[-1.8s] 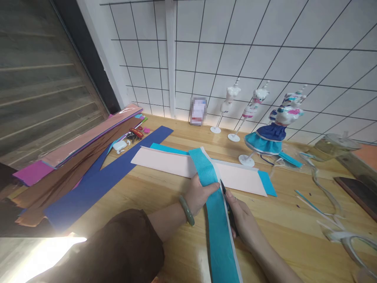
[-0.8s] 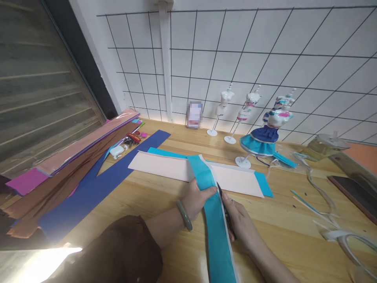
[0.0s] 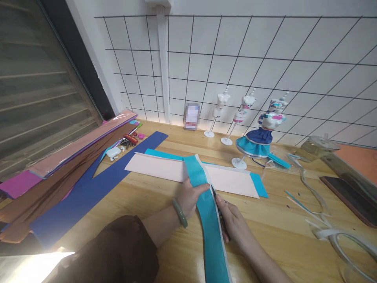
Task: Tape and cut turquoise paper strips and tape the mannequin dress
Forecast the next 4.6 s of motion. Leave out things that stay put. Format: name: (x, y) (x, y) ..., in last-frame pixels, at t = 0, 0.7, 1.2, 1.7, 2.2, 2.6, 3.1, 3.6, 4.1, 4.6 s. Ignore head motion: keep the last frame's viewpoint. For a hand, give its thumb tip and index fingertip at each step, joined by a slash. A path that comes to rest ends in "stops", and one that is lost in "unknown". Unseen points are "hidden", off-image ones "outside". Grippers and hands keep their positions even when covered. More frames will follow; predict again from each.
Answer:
right hand: (215, 195)/(218, 221) (218, 194)/(220, 223) (217, 194)/(220, 221) (216, 195)/(220, 224) (218, 195)/(221, 225) (218, 195)/(221, 222) (216, 195)/(220, 221) (217, 196)/(219, 223) (218, 195)/(219, 220) (218, 194)/(210, 210)

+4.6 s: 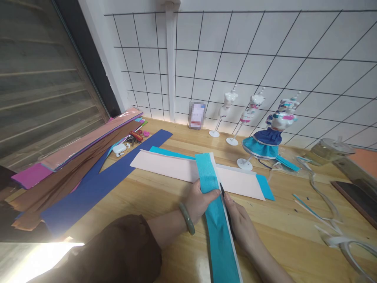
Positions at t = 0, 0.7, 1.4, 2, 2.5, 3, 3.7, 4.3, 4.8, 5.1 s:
turquoise paper strip with taped edge: (217, 218) (213, 216) (214, 218) (216, 218) (216, 221) (213, 221) (216, 224) (216, 224) (215, 225) (214, 227)
black and yellow scissors: (226, 204) (223, 208) (224, 204) (224, 201) (223, 200) (223, 207) (223, 202) (222, 199) (220, 197) (223, 206)
left hand: (222, 190)/(218, 183) (218, 183)/(214, 178) (220, 188)/(217, 181) (220, 189)/(217, 184) (220, 189)/(216, 183) (217, 182)/(213, 180) (220, 188)/(217, 185) (221, 188)/(217, 185) (216, 180)/(214, 180) (218, 184)/(217, 182)
right hand: (224, 194)/(214, 209) (220, 196)/(222, 220) (223, 194)/(213, 210) (223, 195)/(215, 209) (221, 195)/(219, 212) (219, 195)/(222, 221) (222, 194)/(214, 210) (221, 194)/(216, 211) (219, 195)/(216, 214) (220, 195)/(224, 222)

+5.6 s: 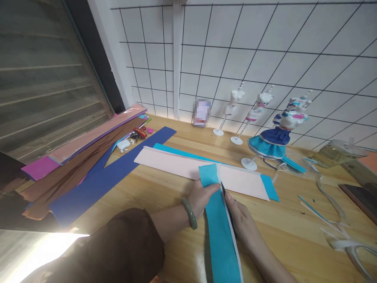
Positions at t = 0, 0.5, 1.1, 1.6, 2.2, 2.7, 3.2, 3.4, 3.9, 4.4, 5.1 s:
turquoise paper strip with taped edge: (219, 225) (219, 225) (216, 226) (218, 228) (218, 228) (221, 232) (221, 233) (220, 231) (220, 229) (212, 233) (214, 232)
left hand: (223, 184)/(222, 181) (224, 184)/(222, 183) (220, 179)/(216, 180) (223, 184)/(220, 185) (223, 184)/(221, 183) (225, 183)/(223, 182) (225, 185)/(224, 185) (228, 188)/(225, 188) (229, 189)/(227, 191) (222, 185)/(221, 189) (220, 180)/(216, 182)
right hand: (225, 193)/(224, 213) (224, 193)/(222, 213) (223, 194)/(228, 224) (224, 194)/(228, 221) (224, 193)/(227, 218) (225, 191)/(226, 215) (228, 190)/(228, 216) (227, 192)/(227, 217) (227, 192)/(229, 221) (226, 192)/(223, 213) (225, 194)/(225, 225)

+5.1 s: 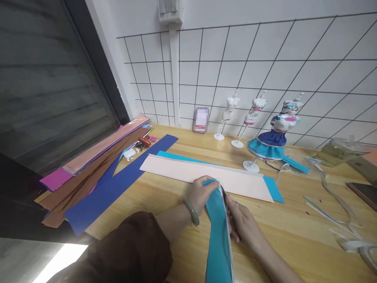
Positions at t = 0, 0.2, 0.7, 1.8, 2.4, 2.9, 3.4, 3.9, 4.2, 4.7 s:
turquoise paper strip with taped edge: (219, 234) (220, 235) (220, 238) (220, 239) (220, 238) (220, 239) (221, 240) (220, 244) (220, 245) (220, 255)
black and yellow scissors: (227, 207) (228, 207) (228, 207) (228, 208) (228, 206) (229, 206) (232, 203) (309, 199) (321, 200) (344, 202)
left hand: (221, 183)/(218, 185) (222, 184)/(218, 186) (225, 189)/(221, 191) (223, 188)/(220, 192) (224, 188)/(220, 191) (225, 191)/(223, 193) (226, 190)/(222, 193) (226, 184)/(219, 180) (225, 184)/(219, 177) (229, 188)/(223, 178)
right hand: (226, 196)/(228, 226) (227, 196)/(230, 226) (227, 195)/(232, 228) (226, 195)/(232, 226) (226, 195)/(231, 223) (226, 195)/(232, 225) (229, 194)/(232, 222) (313, 184)/(295, 191) (316, 184)/(310, 183) (229, 220)/(241, 236)

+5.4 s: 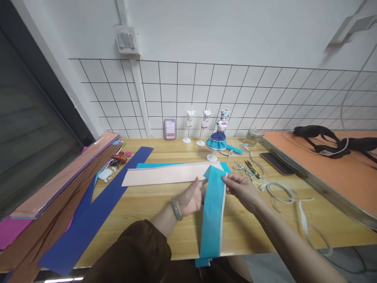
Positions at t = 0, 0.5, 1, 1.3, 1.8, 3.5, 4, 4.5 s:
turquoise paper strip with taped edge: (213, 212) (218, 206) (230, 199) (240, 187) (250, 179) (222, 187) (213, 192) (207, 191)
left hand: (200, 178)/(214, 180) (219, 230)/(225, 227) (215, 233)/(221, 229) (210, 221)/(210, 217) (201, 199)/(198, 196) (165, 166)/(163, 165) (160, 184)/(156, 182) (148, 188)/(143, 194)
right hand: (223, 179)/(223, 183) (247, 162)/(247, 162) (275, 161)/(278, 162) (294, 163)/(291, 161) (303, 173)/(308, 176) unknown

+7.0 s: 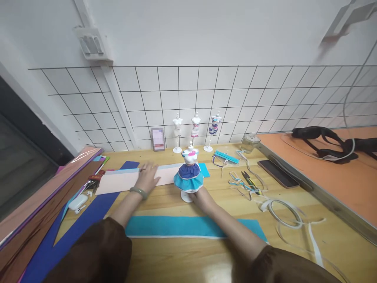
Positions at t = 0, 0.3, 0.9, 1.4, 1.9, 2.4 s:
thin navy and white paper strip: (220, 161) (220, 161) (220, 161) (219, 163) (217, 195) (213, 191)
short folded turquoise paper piece: (227, 157) (227, 157) (227, 157) (220, 156) (224, 165) (224, 165)
left hand: (158, 176)/(159, 166) (165, 194)/(167, 183) (144, 199)/(146, 190) (180, 255)/(184, 239) (218, 202)/(225, 208) (217, 206)/(219, 206)
right hand: (187, 190)/(183, 181) (185, 190)/(181, 182) (223, 176)/(221, 172) (219, 162)/(218, 158) (222, 220)/(214, 222) (212, 185)/(212, 184)

